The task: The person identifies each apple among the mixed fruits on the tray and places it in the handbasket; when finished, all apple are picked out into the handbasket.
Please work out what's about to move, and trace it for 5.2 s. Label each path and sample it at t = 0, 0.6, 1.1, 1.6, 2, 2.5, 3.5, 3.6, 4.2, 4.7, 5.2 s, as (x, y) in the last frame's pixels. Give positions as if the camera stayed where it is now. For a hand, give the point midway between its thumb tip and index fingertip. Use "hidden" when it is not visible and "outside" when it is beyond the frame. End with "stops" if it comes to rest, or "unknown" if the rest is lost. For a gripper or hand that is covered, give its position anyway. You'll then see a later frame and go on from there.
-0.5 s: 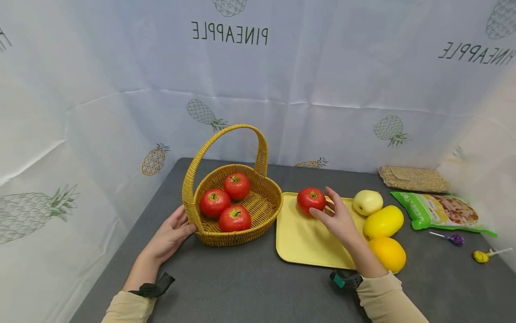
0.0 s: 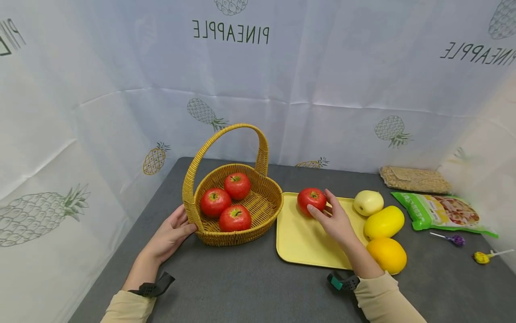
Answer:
red apple: (311, 202) (306, 204) (304, 209) (302, 214) (305, 212) (303, 205) (286, 190) (284, 189) (268, 189) (256, 198) (255, 199)
right hand: (319, 198) (313, 204) (307, 205) (302, 212) (303, 210) (305, 202) (286, 188) (283, 188) (267, 188) (255, 198) (253, 199)

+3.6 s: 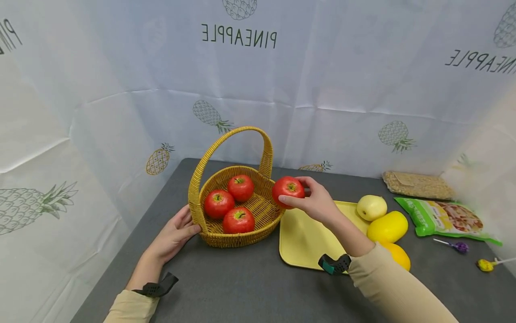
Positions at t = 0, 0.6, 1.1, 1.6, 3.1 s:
red apple: (288, 192) (272, 191) (260, 200) (259, 201) (261, 207)
right hand: (287, 190) (271, 190) (259, 200) (257, 201) (270, 207)

